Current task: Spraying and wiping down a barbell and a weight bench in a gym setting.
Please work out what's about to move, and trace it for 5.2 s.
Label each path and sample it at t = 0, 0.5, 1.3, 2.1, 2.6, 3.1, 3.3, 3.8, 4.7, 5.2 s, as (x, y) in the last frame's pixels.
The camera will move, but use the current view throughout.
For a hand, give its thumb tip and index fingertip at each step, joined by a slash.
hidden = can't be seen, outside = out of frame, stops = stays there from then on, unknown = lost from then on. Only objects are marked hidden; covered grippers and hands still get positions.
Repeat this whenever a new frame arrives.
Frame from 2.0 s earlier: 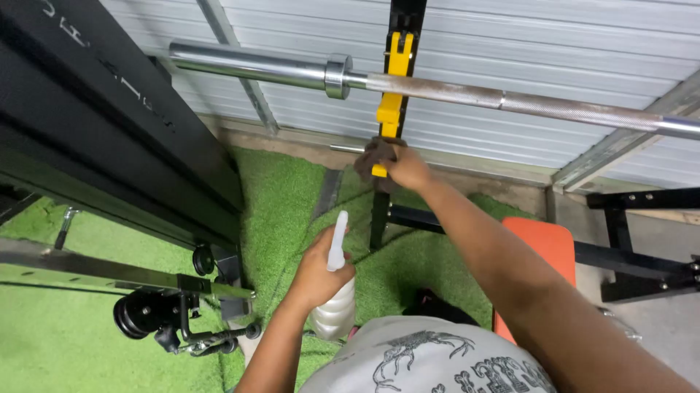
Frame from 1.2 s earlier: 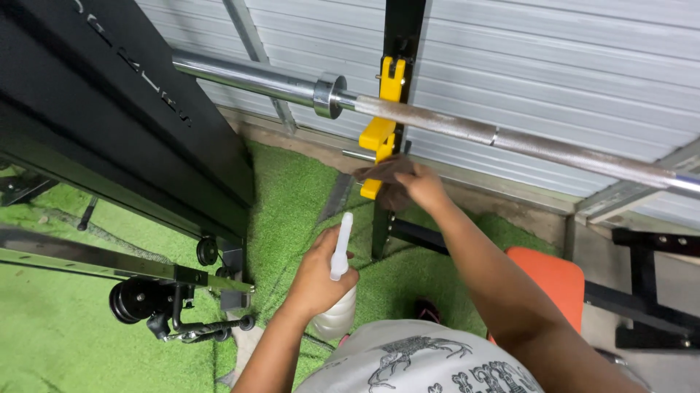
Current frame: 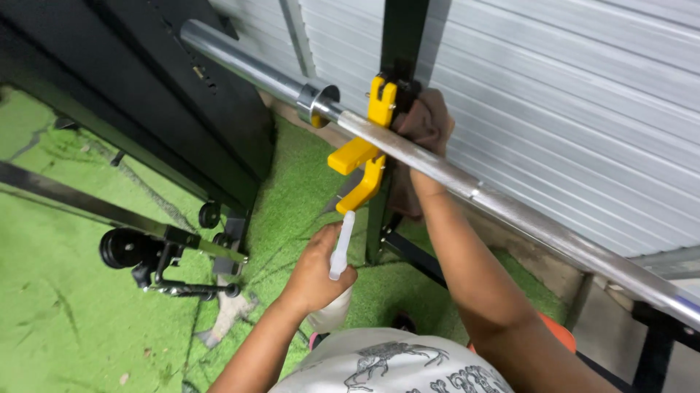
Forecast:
white plastic spray bottle: (334, 287) (305, 295) (338, 261) (369, 247) (389, 268) (396, 274) (400, 279) (420, 284) (400, 271) (386, 272)
brown cleaning cloth: (421, 133) (384, 213) (406, 186) (394, 211) (386, 217) (381, 217) (400, 226) (400, 214) (398, 209) (407, 164)
left hand: (349, 270)/(344, 224) (321, 277)/(317, 230) (350, 254)/(357, 205) (376, 244)/(364, 207) (393, 258)/(379, 228) (399, 262)/(385, 232) (405, 263)/(392, 234) (427, 276)/(415, 243) (404, 261)/(395, 231) (391, 260)/(381, 233)
right hand: (424, 128)/(418, 103) (405, 181)/(403, 178) (412, 199)/(427, 176) (385, 222)/(395, 200) (381, 238)/(375, 216) (376, 233)/(374, 217) (401, 231)/(396, 221) (399, 230)/(408, 212) (390, 197)/(393, 180) (414, 154)/(421, 149)

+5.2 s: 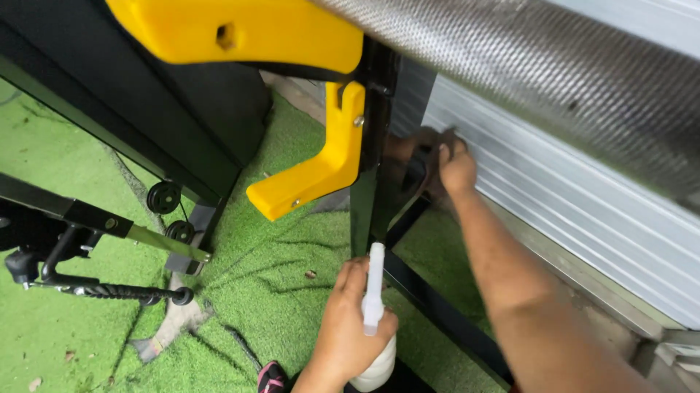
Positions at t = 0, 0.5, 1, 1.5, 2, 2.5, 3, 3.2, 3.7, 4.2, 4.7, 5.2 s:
white plastic spray bottle: (373, 333) (341, 331) (288, 310) (232, 366) outside outside hidden hidden hidden hidden hidden hidden
brown cleaning cloth: (430, 158) (392, 238) (388, 248) (435, 217) hidden hidden hidden hidden hidden hidden hidden hidden
left hand: (386, 312)/(374, 259) (350, 310)/(341, 255) (307, 286)/(312, 236) (280, 345)/(327, 262) (243, 382)/(310, 191) unknown
right hand: (443, 145)/(452, 140) (398, 222)/(401, 228) (412, 229)/(401, 230) (480, 202)/(459, 185) unknown

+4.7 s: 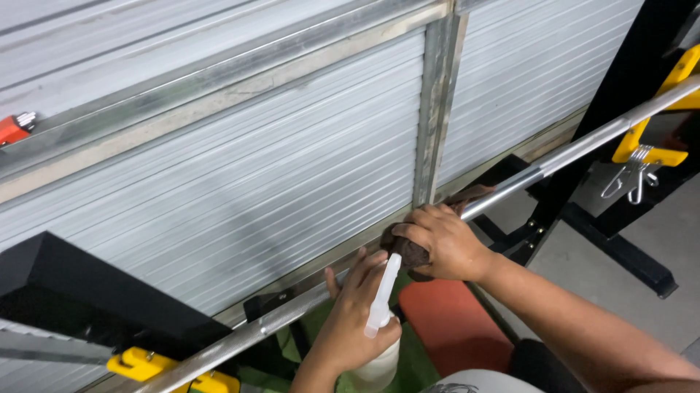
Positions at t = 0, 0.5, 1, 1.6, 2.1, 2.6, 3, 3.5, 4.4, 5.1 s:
white plastic spray bottle: (378, 336) (450, 283) (499, 227) (518, 226) (621, 219) (695, 226) outside outside (688, 143) outside
brown cleaning cloth: (418, 233) (534, 173) (640, 111) (624, 121) (655, 101) outside outside outside outside (589, 92)
left hand: (394, 323)/(389, 260) (468, 269)/(452, 217) (500, 210)/(478, 172) (515, 205)/(482, 164) (635, 189)/(599, 149) outside/(680, 158) outside outside (690, 132)/(685, 84) outside
right hand: (412, 262)/(397, 231) (532, 196)/(525, 160) (635, 130)/(637, 97) (617, 138)/(615, 102) (626, 130)/(636, 107) outside (691, 62)/outside outside outside (587, 120)/(580, 115)

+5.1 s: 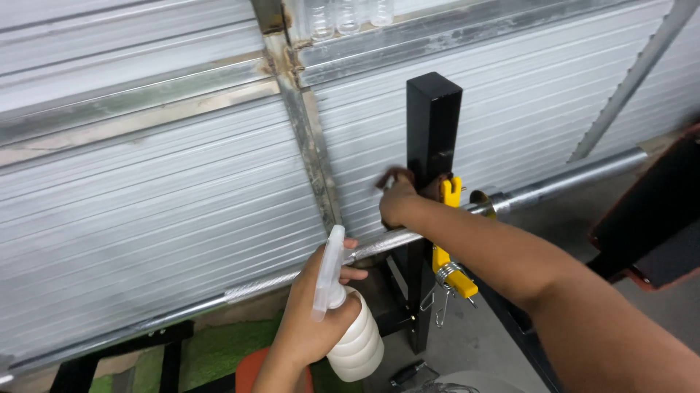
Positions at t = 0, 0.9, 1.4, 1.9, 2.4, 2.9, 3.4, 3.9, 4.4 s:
white plastic spray bottle: (348, 321) (385, 348) (390, 348) (408, 332) (416, 304) (411, 302) (411, 300) (411, 302) (416, 295)
brown cleaning cloth: (402, 188) (417, 145) (466, 172) (437, 138) (596, 149) (547, 197) (530, 185) (613, 168) (533, 203)
left hand: (352, 297)/(350, 237) (388, 324)/(382, 268) (393, 324)/(388, 265) (410, 310)/(406, 254) (420, 276)/(417, 232) (416, 275)/(408, 235) (416, 274)/(411, 237) (419, 278)/(413, 241) (424, 276)/(424, 240)
right hand: (393, 216)/(397, 208) (438, 170)/(431, 172) (467, 162)/(463, 154) (416, 140)/(458, 86) (586, 141)/(608, 112) (540, 211)/(539, 178) (502, 184)/(503, 173) (604, 152)/(596, 140) (574, 191)/(536, 191)

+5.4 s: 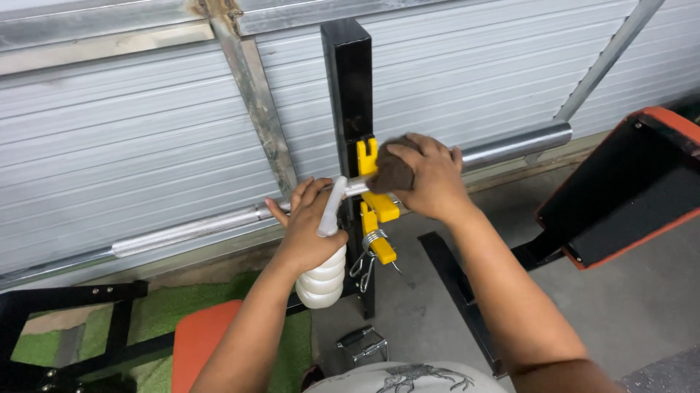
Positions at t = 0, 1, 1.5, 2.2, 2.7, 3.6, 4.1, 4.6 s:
white plastic spray bottle: (323, 257) (320, 258) (317, 257) (303, 274) (219, 343) (213, 368) (257, 368) (262, 376)
brown cleaning cloth: (396, 169) (403, 178) (412, 221) (372, 202) (341, 197) (374, 261) (359, 223) (366, 227)
left hand: (345, 238)/(340, 190) (340, 236)/(335, 189) (335, 237)/(335, 193) (317, 255)/(320, 202) (232, 318)/(224, 262) (228, 347)/(231, 287) (273, 346)/(278, 288) (278, 356)/(283, 299)
right hand: (393, 189)/(390, 139) (402, 215)/(392, 192) (415, 218)/(410, 199) (371, 233)/(362, 199) (292, 224)/(290, 178) (381, 262)/(374, 243) (346, 225)/(380, 203) (353, 225)/(368, 212)

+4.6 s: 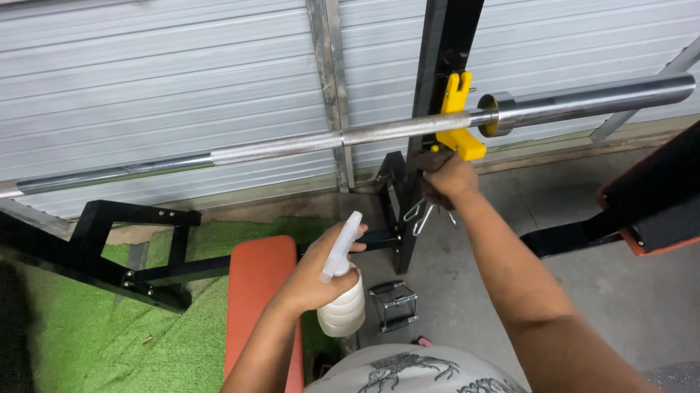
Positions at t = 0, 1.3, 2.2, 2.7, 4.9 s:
white plastic spray bottle: (340, 287) (321, 298) (295, 265) (339, 251) (302, 283)
brown cleaning cloth: (432, 175) (413, 188) (407, 208) (446, 197) (400, 199)
left hand: (355, 273)/(363, 223) (337, 288)/(343, 240) (309, 258)/(316, 217) (355, 244)/(367, 205) (315, 273)/(317, 232)
right hand: (420, 171)/(436, 161) (408, 212)/(407, 198) (396, 222)/(395, 218) (450, 202)/(465, 172) (404, 199)/(401, 189)

